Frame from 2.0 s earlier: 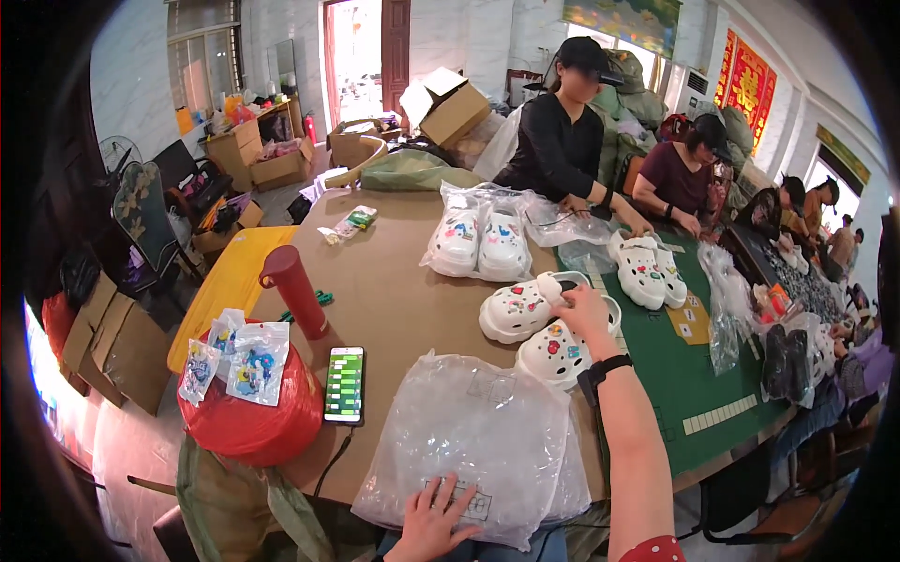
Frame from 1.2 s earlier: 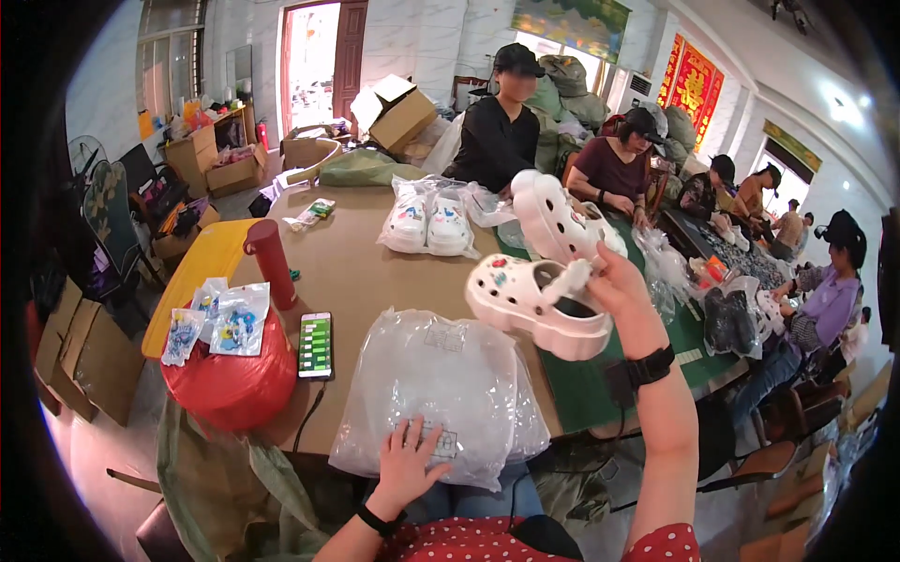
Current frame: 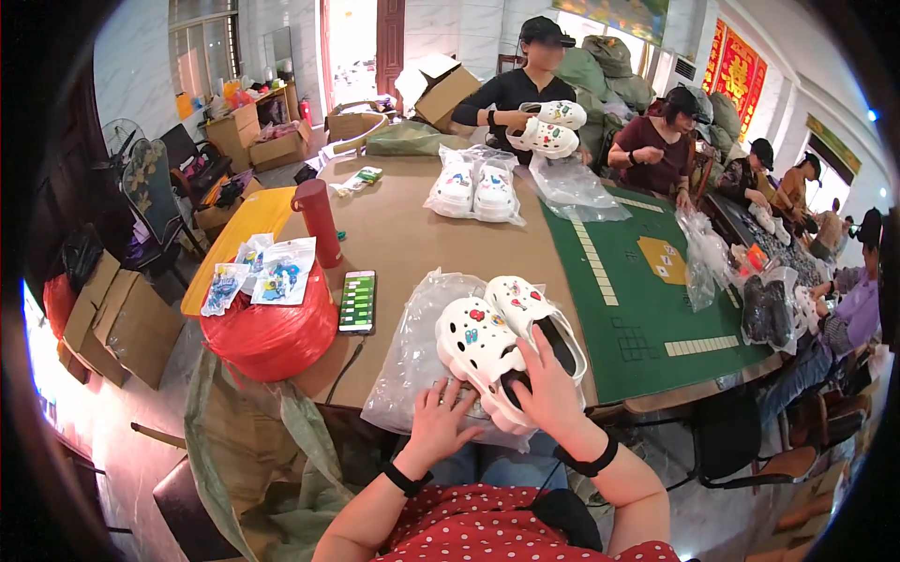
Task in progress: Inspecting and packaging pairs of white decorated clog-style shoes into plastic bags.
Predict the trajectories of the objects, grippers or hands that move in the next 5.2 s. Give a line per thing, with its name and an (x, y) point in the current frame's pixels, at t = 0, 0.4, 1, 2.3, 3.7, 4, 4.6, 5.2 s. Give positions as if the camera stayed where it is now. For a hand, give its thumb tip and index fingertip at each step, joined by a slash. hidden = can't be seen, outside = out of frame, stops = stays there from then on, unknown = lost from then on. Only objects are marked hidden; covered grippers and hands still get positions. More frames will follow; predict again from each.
pair of white clogs with colorful charms: (506, 344) (508, 350) (508, 346) (507, 355) (588, 405) (567, 416) (527, 443) (541, 409)
clear plastic zip bag: (450, 354) (450, 354) (450, 354) (450, 354) (489, 338) (491, 332) (508, 311) (485, 310)
left hand: (482, 428)/(474, 391) (474, 428)/(467, 397) (479, 426)/(470, 393) (471, 427)/(465, 394) (463, 402)/(461, 385) (473, 388)/(470, 381) (484, 355)/(484, 350) (465, 365)/(475, 348)
right hand: (519, 374)/(525, 336) (537, 369)/(533, 347) (526, 380)/(535, 342) (518, 378)/(527, 358) (616, 425)/(614, 403) (600, 444)/(594, 423) (565, 466)/(555, 439) (571, 431)/(568, 408)

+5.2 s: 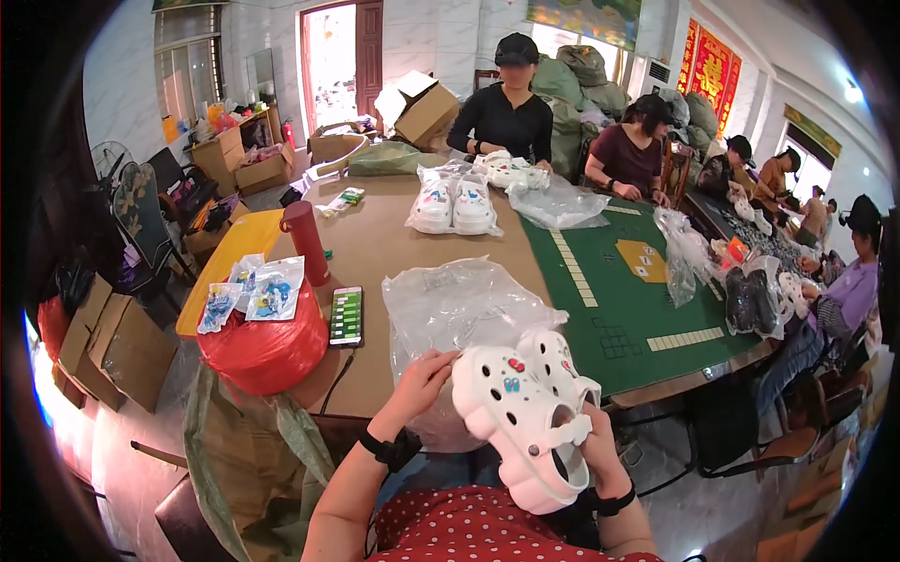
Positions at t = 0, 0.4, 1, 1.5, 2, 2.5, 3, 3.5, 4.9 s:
pair of white clogs with colorful charms: (527, 407) (532, 402) (517, 405) (517, 404) (514, 406) (510, 411) (503, 412) (507, 414) (466, 428)
clear plastic zip bag: (467, 316) (464, 314) (459, 311) (455, 312) (454, 314) (450, 311) (458, 321) (475, 327) (469, 340)
left hand: (451, 370)/(460, 354) (456, 376)/(465, 355) (482, 369)/(481, 347) (493, 352)/(492, 348) (494, 328)/(499, 315) (508, 346)/(517, 333) (501, 339)/(510, 324) (469, 396)/(473, 367) (416, 423)/(389, 387)
right hand: (558, 427)/(553, 405) (536, 431)/(547, 418) (520, 439)/(538, 429) (522, 444)/(536, 431) (515, 451)/(527, 436) (509, 448)/(524, 433) (504, 456)/(510, 433) (508, 439)/(522, 418) (536, 391)/(549, 362)

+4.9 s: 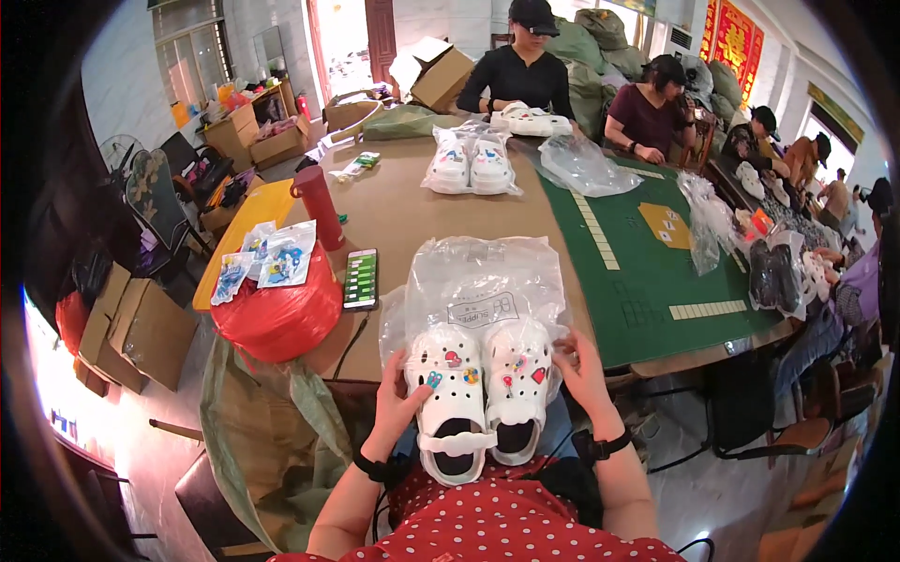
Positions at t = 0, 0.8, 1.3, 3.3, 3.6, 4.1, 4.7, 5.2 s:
pair of white clogs with colorful charms: (481, 393) (477, 400) (475, 404) (493, 341) (494, 350) (499, 345) (498, 333) (500, 319)
clear plastic zip bag: (487, 302) (480, 311) (475, 318) (481, 283) (474, 286) (474, 285) (469, 282) (471, 272)
left hand: (430, 388)/(404, 350) (423, 399)/(401, 366) (409, 409)/(392, 383) (431, 338)/(428, 328) (432, 341)/(430, 331) (440, 350)/(441, 342) (450, 376)/(427, 341) (453, 379)/(425, 335)
right hand: (553, 357)/(568, 327) (549, 364)/(552, 356) (548, 383)/(554, 384) (528, 323)/(525, 308) (529, 338)/(524, 308) (506, 369)/(484, 346) (503, 358)/(502, 322) (501, 336)/(520, 330)

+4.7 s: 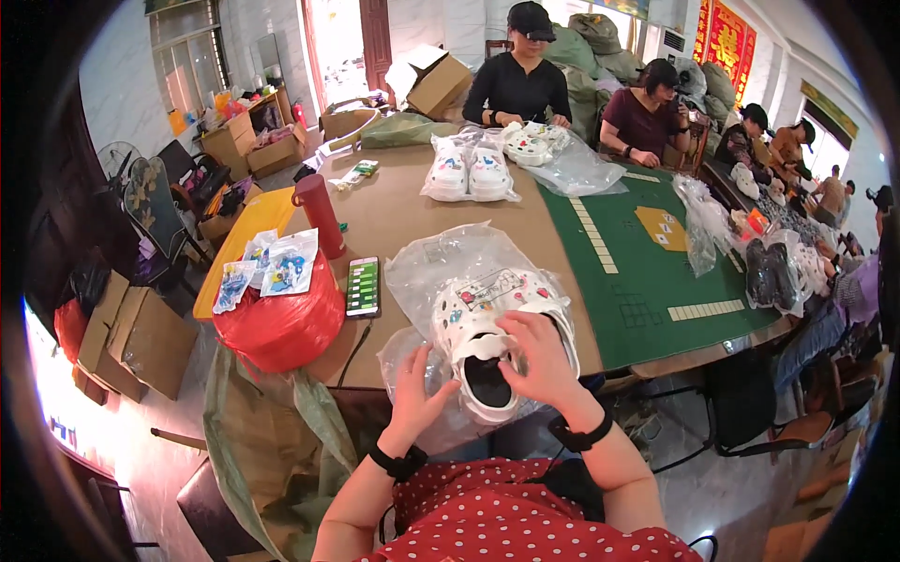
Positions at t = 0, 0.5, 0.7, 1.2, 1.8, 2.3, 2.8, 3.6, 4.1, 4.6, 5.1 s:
pair of white clogs with colorful charms: (501, 337) (501, 324) (499, 316) (527, 288) (504, 326) stops
clear plastic zip bag: (471, 288) (472, 278) (467, 274) (498, 233) (485, 281) (478, 277) (482, 273) (492, 283) (489, 286) (476, 283) (480, 285)
left hand: (453, 381)/(430, 347) (456, 384)/(428, 341) (450, 381)/(434, 346) (465, 314)/(461, 277) (420, 349)/(413, 326) (510, 411)/(518, 349) (507, 392)/(515, 363) (467, 355)/(460, 319) (434, 335)/(431, 325) (441, 352)/(439, 345) (465, 394)/(439, 338)
right hand: (506, 362)/(504, 327) (503, 341)/(521, 335) (509, 329)/(525, 328) (546, 315)/(555, 308) (498, 340)/(516, 339) (562, 308)/(559, 295) (549, 299)/(553, 302) (561, 362)/(578, 316) (486, 417)/(473, 384) (466, 384)/(459, 348) (556, 394)/(581, 315)

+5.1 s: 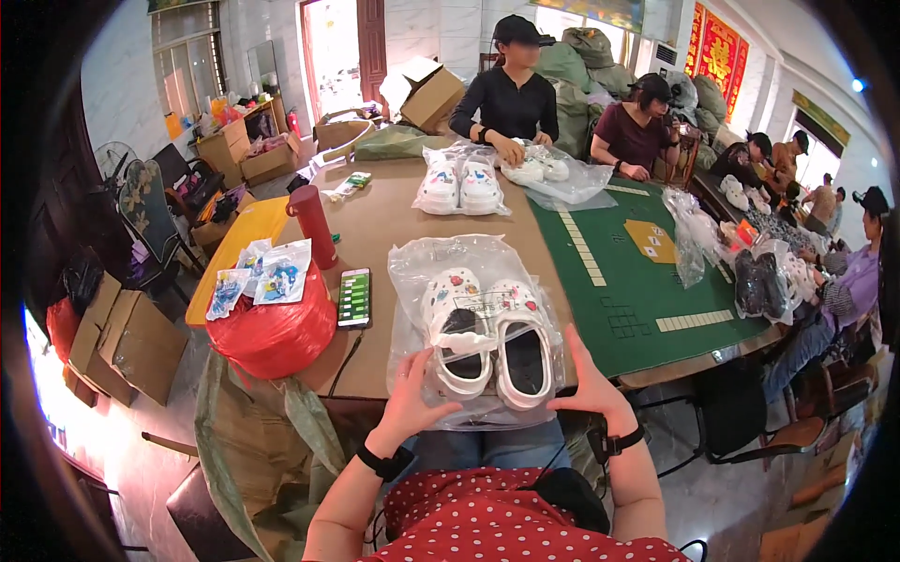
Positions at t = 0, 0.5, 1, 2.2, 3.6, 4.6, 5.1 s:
pair of white clogs with colorful charms: (489, 334) (486, 318) (482, 300) (484, 298) (486, 309) (475, 317) (479, 317)
clear plastic zip bag: (471, 298) (473, 288) (477, 286) (479, 305) (485, 319) (474, 333) (476, 332)
left hand: (456, 404)/(430, 349) (457, 364)/(424, 320) (461, 339)/(417, 286) (422, 341)/(423, 323) (448, 348)/(426, 331) (394, 385)/(384, 364) (538, 418)/(543, 399)
right hand: (546, 404)/(570, 327) (532, 370)/(546, 320) (531, 339)/(542, 299) (523, 351)/(538, 326) (524, 341)/(536, 340) (561, 385)/(561, 394) (563, 387)/(562, 405)

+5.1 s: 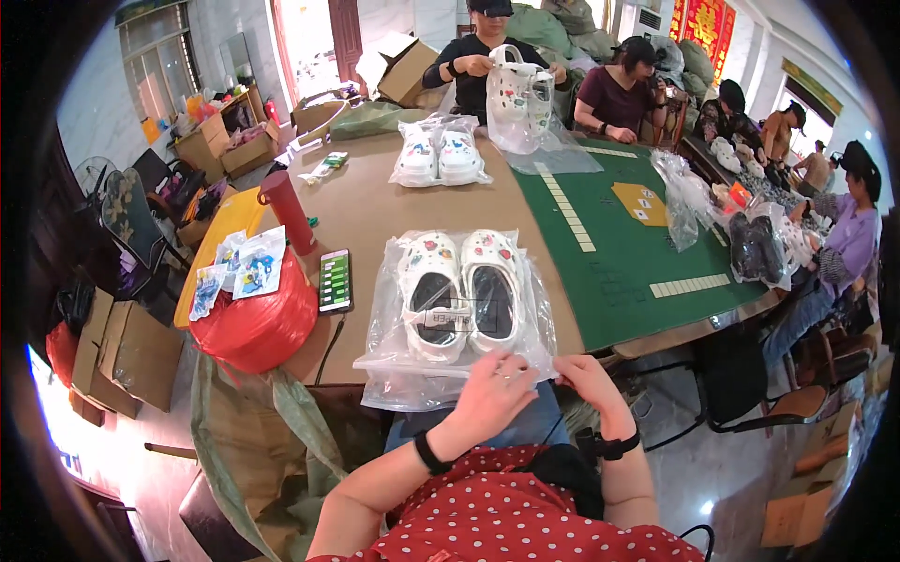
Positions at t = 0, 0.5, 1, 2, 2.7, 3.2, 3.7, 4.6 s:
left hand: (529, 394)/(532, 374) (543, 384)/(549, 372) (476, 381)/(477, 376) (382, 386)/(381, 372) (391, 391)/(388, 384) (386, 390)/(384, 385) (377, 387)/(373, 380) (371, 382)/(369, 378)
right hand: (555, 360)/(554, 378) (551, 364)/(550, 382) (562, 352)/(568, 370) (491, 364)/(497, 355) (438, 388)/(436, 377) (404, 394)/(400, 383) (491, 381)/(493, 374) (561, 365)/(568, 354)

